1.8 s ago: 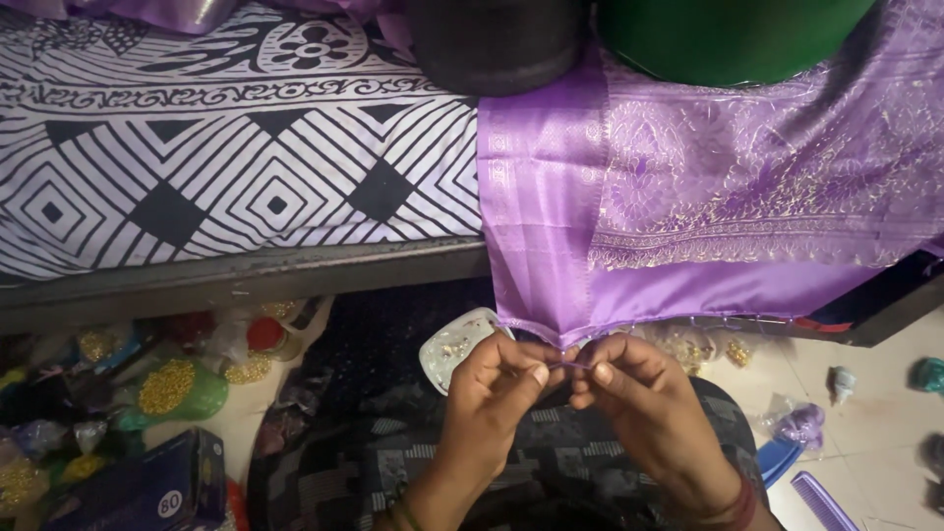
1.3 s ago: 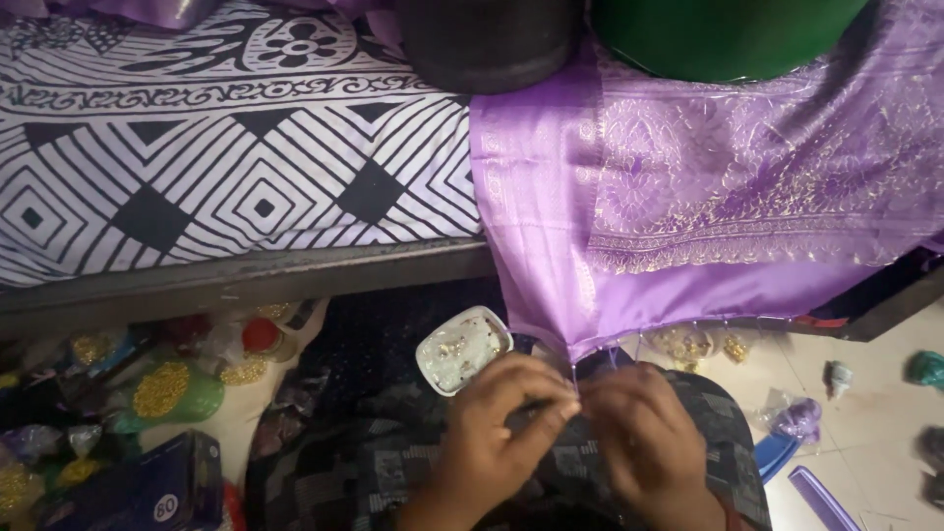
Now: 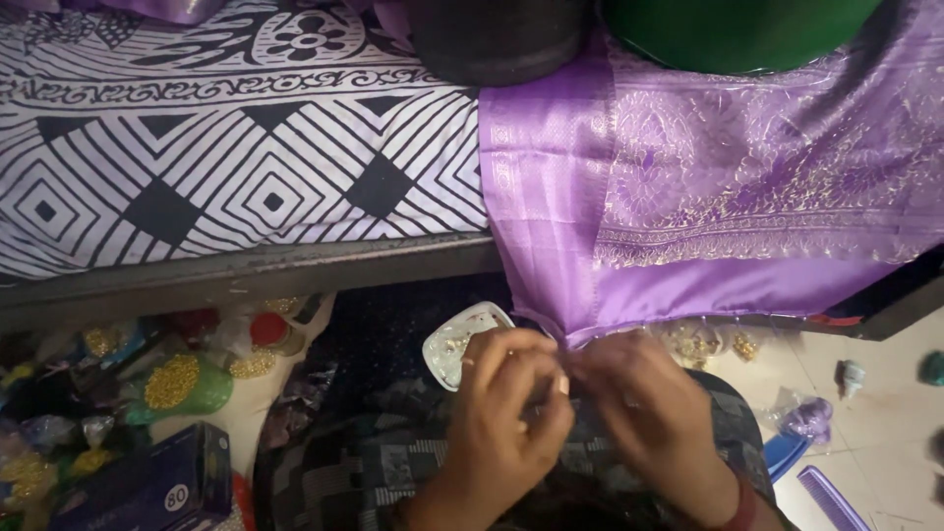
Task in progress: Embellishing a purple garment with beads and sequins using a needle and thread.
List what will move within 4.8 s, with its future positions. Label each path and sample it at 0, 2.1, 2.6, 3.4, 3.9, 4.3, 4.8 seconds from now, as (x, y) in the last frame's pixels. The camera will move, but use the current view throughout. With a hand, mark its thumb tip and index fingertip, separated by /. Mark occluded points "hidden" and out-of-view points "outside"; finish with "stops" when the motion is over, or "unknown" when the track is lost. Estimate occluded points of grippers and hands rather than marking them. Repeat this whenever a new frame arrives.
metal scissors: hidden (658, 448) (646, 454) (618, 470) stops
needle with purple thread: (563, 363) (537, 352) (535, 352) (636, 427) (680, 427) (664, 422) (646, 401)
left hand: (561, 383)/(553, 369) (538, 362)/(530, 362) (535, 356)/(529, 357) (579, 442)/(576, 438) (500, 368)/(502, 356) (483, 358)/(484, 362) (566, 367)/(569, 361)
right hand: (591, 383)/(582, 357) (689, 496)/(683, 483) (674, 496)/(672, 459) (720, 383)/(708, 369) (700, 415)/(719, 381) (683, 422)/(676, 408) (659, 419)/(650, 407)

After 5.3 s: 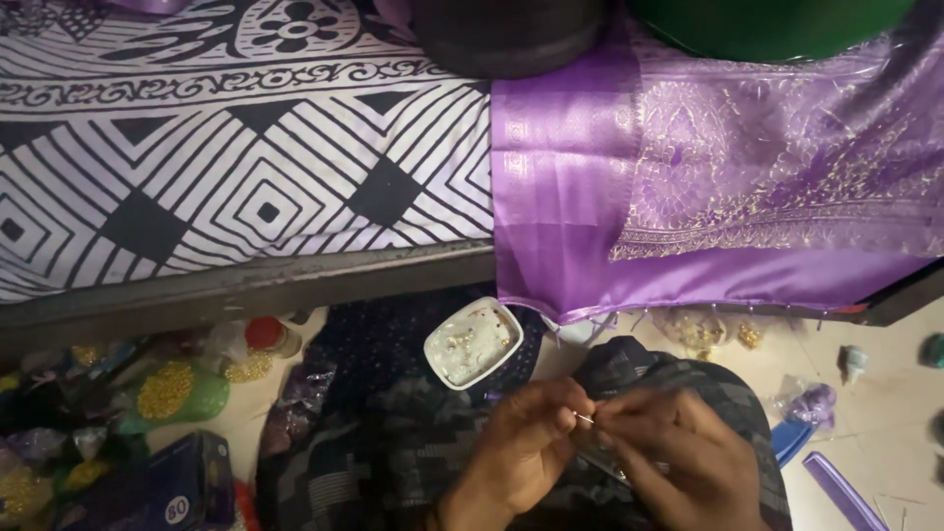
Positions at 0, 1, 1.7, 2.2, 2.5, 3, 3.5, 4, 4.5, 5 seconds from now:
needle with purple thread: (586, 419) (567, 349) (560, 346) (571, 323) (552, 411) (555, 434) (551, 437) (562, 359) (555, 366) (552, 371)
purple silk sari: (708, 184) (719, 194) (723, 195) (730, 187) (722, 188) (711, 196) stops
left hand: (566, 416)/(575, 405) (542, 330)/(540, 317) (552, 343)/(554, 326) (547, 337)/(536, 328) (541, 336)/(546, 319) (535, 341)/(540, 335) (536, 340)/(544, 343) (542, 376)/(546, 363) (538, 381)/(544, 371) (540, 385)/(546, 376)
right hand: (614, 447)/(606, 419) (585, 354)/(577, 345) (576, 355)/(582, 331) (584, 334)/(586, 319) (578, 424)/(573, 420) (558, 488)/(567, 481) (558, 492)/(560, 495) (601, 387)/(576, 360) (587, 385)/(566, 362) (585, 392)/(564, 367)

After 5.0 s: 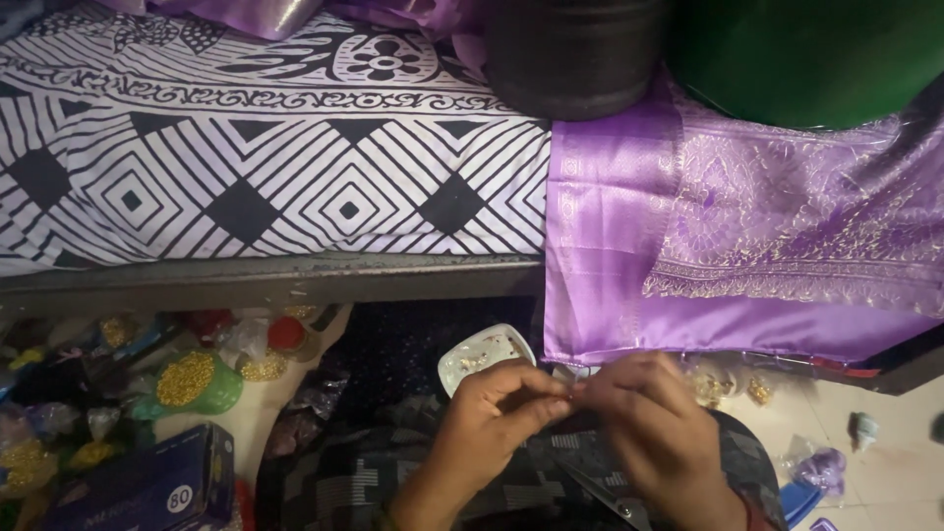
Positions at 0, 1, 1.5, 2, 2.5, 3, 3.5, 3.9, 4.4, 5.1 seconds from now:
needle with purple thread: (572, 391) (560, 368) (568, 368) (549, 362) (550, 364) (567, 381) (578, 384) (575, 383) (573, 387) (563, 383)
left hand: (558, 404)/(565, 396) (546, 371)/(553, 373) (549, 390)/(564, 364) (548, 373)/(541, 369) (547, 370)/(543, 364) (563, 398)/(557, 388) (563, 394)/(562, 389) (559, 390)/(557, 386) (546, 389)/(543, 389) (566, 402)/(563, 403)
right hand: (603, 414)/(586, 386) (571, 380)/(561, 374) (595, 389)/(586, 364) (570, 372)/(573, 347) (565, 378)/(566, 357) (602, 398)/(590, 377) (593, 399)/(585, 392) (603, 389)/(592, 387) (585, 409)/(584, 401) (573, 385)/(559, 382)

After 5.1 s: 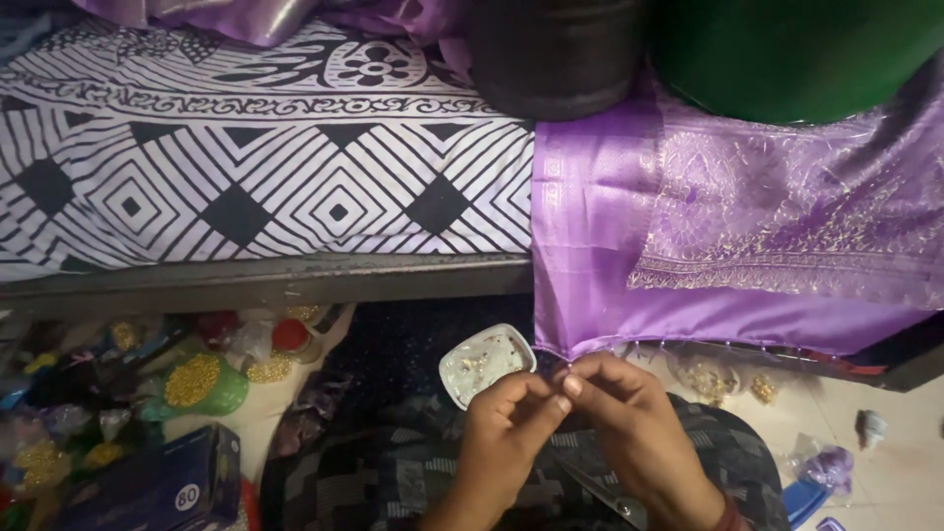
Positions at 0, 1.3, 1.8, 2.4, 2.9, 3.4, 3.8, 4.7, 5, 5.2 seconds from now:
metal scissors: (619, 507) (619, 507) (619, 507) (619, 507) (619, 507) (619, 507) hidden hidden (638, 449) (621, 426)
needle with purple thread: (562, 382) (594, 402) (555, 379) (565, 375) (576, 389) (585, 384) (532, 343) (534, 343) (515, 336) (496, 344)
purple silk sari: (723, 233) (741, 247) (721, 237) (720, 234) (730, 234) (741, 233) (731, 234) (727, 227) (706, 225) (674, 207)
left hand: (565, 401)/(562, 402) (569, 424)/(585, 401) (549, 387)/(541, 385) (560, 392)/(559, 384) (566, 404)/(564, 401) (549, 380)/(550, 384) (527, 352)/(530, 342) (535, 354)/(531, 350) (511, 353)/(506, 354) (499, 351)/(490, 349)
right hand: (571, 384)/(558, 381) (615, 430)/(615, 414) (569, 388)/(578, 374) (607, 392)/(590, 366) (591, 413)/(592, 398) (620, 391)/(604, 387) (619, 464)/(612, 445) unknown

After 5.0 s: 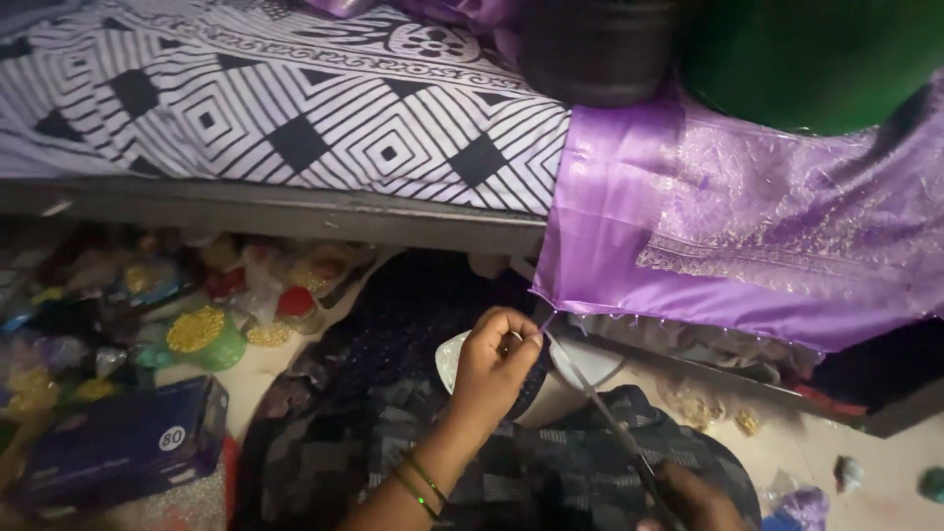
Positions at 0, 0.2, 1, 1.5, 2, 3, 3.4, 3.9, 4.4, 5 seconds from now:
metal scissors: (637, 457) (624, 431) (616, 464) (610, 490) stops
needle with purple thread: (543, 324) (525, 329) (620, 452) (643, 459) (645, 478) (591, 434) (591, 443) (590, 453) (621, 367) (557, 323)
purple silk sari: (737, 224) (713, 205) (713, 205) (713, 205) (713, 205) (713, 205) (713, 205) (713, 205) (713, 205) (738, 225)
left hand: (537, 339)/(533, 339) (527, 335)/(519, 333) (627, 497)/(623, 492) (491, 361)/(496, 357) (493, 346)/(482, 347) (579, 433)/(583, 425) (582, 438)/(584, 432) (580, 453)/(582, 444) (566, 326)/(566, 314) (548, 311)/(545, 313)
right hand: (639, 525)/(639, 479) (631, 504)/(636, 470) (644, 450)/(625, 444) (652, 462)/(661, 433) (654, 482)/(648, 470) (613, 466)/(607, 445) (614, 471)/(609, 454) (600, 468)/(594, 428) (647, 359)/(637, 352) (561, 328)/(558, 318)

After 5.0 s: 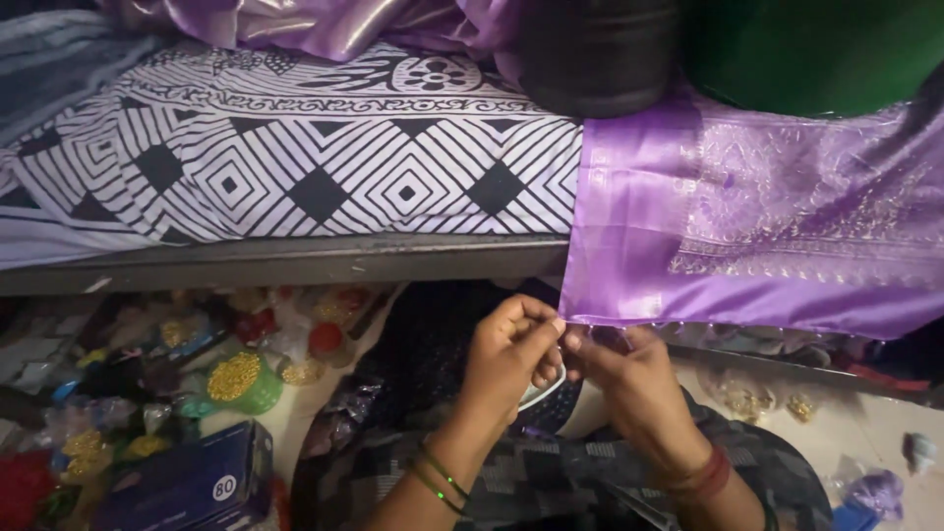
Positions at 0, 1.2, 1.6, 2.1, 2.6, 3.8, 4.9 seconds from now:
needle with purple thread: (569, 333) (583, 338) (563, 391) (575, 336) (573, 336) (566, 332) (565, 316)
purple silk sari: (749, 218) (754, 222) (748, 228) (755, 221) (744, 218) (773, 214) (776, 213)
left hand: (558, 322)/(555, 324) (558, 330)/(560, 325) (558, 335)/(561, 330) (563, 350)/(568, 344) (562, 350)/(568, 345) (548, 342)/(554, 345) (553, 332)/(552, 330)
right hand: (574, 339)/(569, 328) (590, 354)/(592, 341) (577, 415)/(567, 406) (606, 350)/(587, 333) (606, 346)/(586, 329) (580, 343)/(574, 337) (580, 322)/(574, 304)

